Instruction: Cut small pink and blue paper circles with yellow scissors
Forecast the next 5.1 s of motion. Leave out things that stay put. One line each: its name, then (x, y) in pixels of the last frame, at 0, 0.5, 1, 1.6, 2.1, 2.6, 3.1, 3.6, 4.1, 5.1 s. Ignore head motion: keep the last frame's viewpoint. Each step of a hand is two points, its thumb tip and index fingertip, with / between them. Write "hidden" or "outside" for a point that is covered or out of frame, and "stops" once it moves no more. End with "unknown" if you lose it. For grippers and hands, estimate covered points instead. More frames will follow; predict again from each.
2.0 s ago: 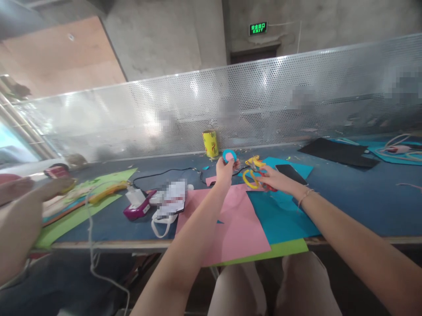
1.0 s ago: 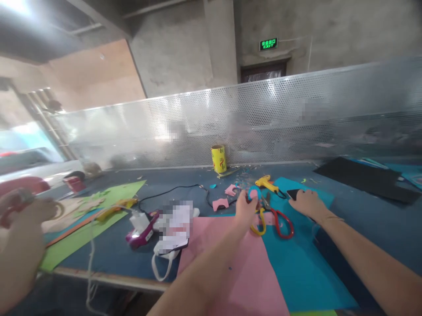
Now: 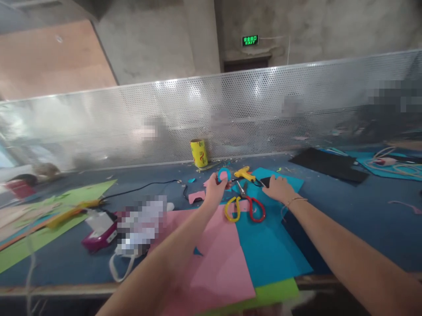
scissors with yellow and red handles: (243, 204) (243, 204) (243, 204) (243, 206) (245, 209) (248, 204) (254, 201) (255, 205) stops
blue and pink paper circle: (224, 176) (231, 174) (234, 184) (230, 184) (233, 185) (225, 179) (226, 180) (231, 183) (233, 183) (217, 175)
left hand: (229, 178)/(223, 178) (235, 178)/(231, 178) (240, 187)/(236, 184) (236, 187)/(233, 188) (241, 185)/(234, 184) (232, 177)/(228, 177) (232, 180)/(229, 180) (237, 184)/(234, 185) (239, 184)/(236, 187) (220, 178)/(218, 181)
right hand: (264, 188)/(272, 179) (263, 185)/(273, 182) (265, 188)/(272, 180) (248, 191)/(258, 203) (241, 204)/(249, 196) (248, 210)/(249, 198) (248, 201)/(249, 198) (266, 185)/(277, 185) (268, 187)/(277, 184) (246, 207)/(252, 202)

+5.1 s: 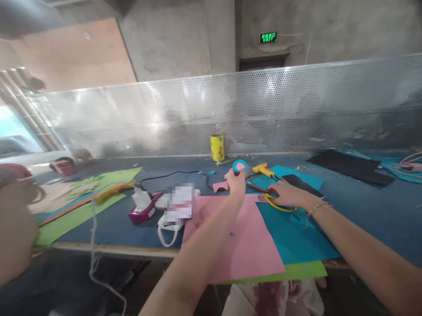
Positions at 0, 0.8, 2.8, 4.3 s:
scissors with yellow and red handles: (274, 197) (274, 183) (279, 181) (277, 187)
blue and pink paper circle: (240, 167) (243, 165) (247, 167) (248, 163)
left hand: (243, 170)/(241, 173) (247, 168)/(245, 168) (249, 169)/(248, 170) (251, 165)/(249, 172)
right hand: (266, 199)/(271, 195) (264, 180)/(266, 184) (266, 182)/(272, 176) (261, 186)/(264, 183)

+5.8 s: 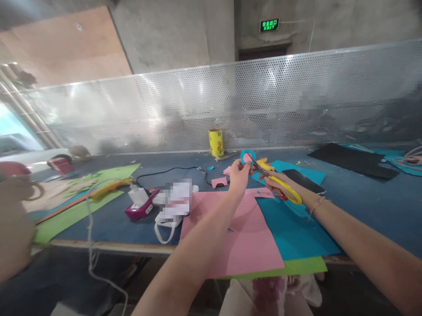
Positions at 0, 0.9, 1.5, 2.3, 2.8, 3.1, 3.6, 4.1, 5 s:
scissors with yellow and red handles: (276, 183) (276, 182) (276, 181) (277, 182) (277, 182) (279, 177) (283, 171) stops
blue and pink paper circle: (248, 158) (248, 158) (247, 158) (248, 157) (246, 157) (245, 157) (260, 164) stops
left hand: (250, 161)/(247, 166) (251, 161)/(246, 165) (250, 160)/(246, 164) (251, 160)/(246, 163) (249, 160)/(245, 164) (249, 159)/(244, 163) (267, 167)/(260, 168) stops
right hand: (261, 179)/(262, 182) (262, 178)/(263, 182) (261, 179)/(262, 182) (261, 180)/(262, 182) (263, 180)/(261, 182) (264, 171)/(269, 173) (266, 171)/(272, 165) stops

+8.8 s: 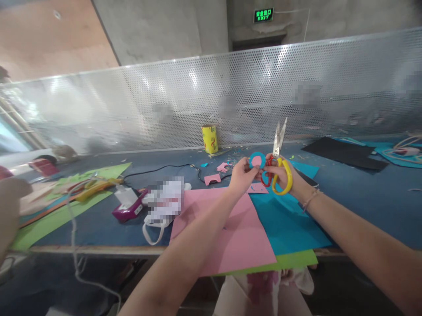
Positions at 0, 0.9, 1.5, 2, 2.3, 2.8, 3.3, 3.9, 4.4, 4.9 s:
scissors with yellow and red handles: (277, 167) (278, 165) (275, 168) (276, 167) (276, 168) (271, 178) (270, 181) stops
blue and pink paper circle: (257, 161) (257, 164) (260, 164) (260, 164) (259, 164) (238, 154) (243, 155) stops
left hand: (261, 166)/(255, 166) (258, 170)/(254, 168) (262, 166)/(257, 170) (260, 167)/(257, 169) (257, 166)/(253, 168) (239, 154)/(234, 158) (242, 156)/(238, 161) (246, 154)/(238, 161) (247, 154)/(239, 162) (246, 157)/(242, 160)
right hand: (261, 168)/(266, 159) (260, 166)/(266, 159) (256, 169)/(263, 163) (257, 168)/(265, 164) (257, 167)/(265, 164) (254, 176)/(257, 174) (253, 178)/(257, 178) (251, 177)/(256, 177) stops

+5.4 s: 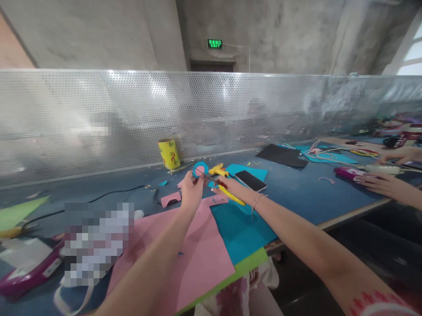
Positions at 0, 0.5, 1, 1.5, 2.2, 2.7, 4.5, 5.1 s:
scissors with yellow and red handles: (226, 190) (218, 191) (223, 199) stops
blue and pink paper circle: (200, 170) (178, 173) (182, 172) (185, 171) (217, 195) hidden (213, 199) (213, 199)
black glue gun power cord with plug: (111, 193) (111, 193) (111, 193) (111, 193) (111, 193) (111, 193) hidden (130, 167)
left hand: (204, 175)/(200, 176) (185, 172)/(182, 177) (189, 172)/(185, 176) (191, 173)/(187, 176) (215, 196)/(211, 204) (215, 192)/(211, 193) unknown
right hand: (210, 192)/(214, 188) (214, 193)/(217, 190) (238, 181)/(244, 179) (241, 183)/(246, 177) (240, 181)/(246, 178) (242, 182)/(247, 177) (239, 182)/(243, 177) (225, 180)/(228, 173)

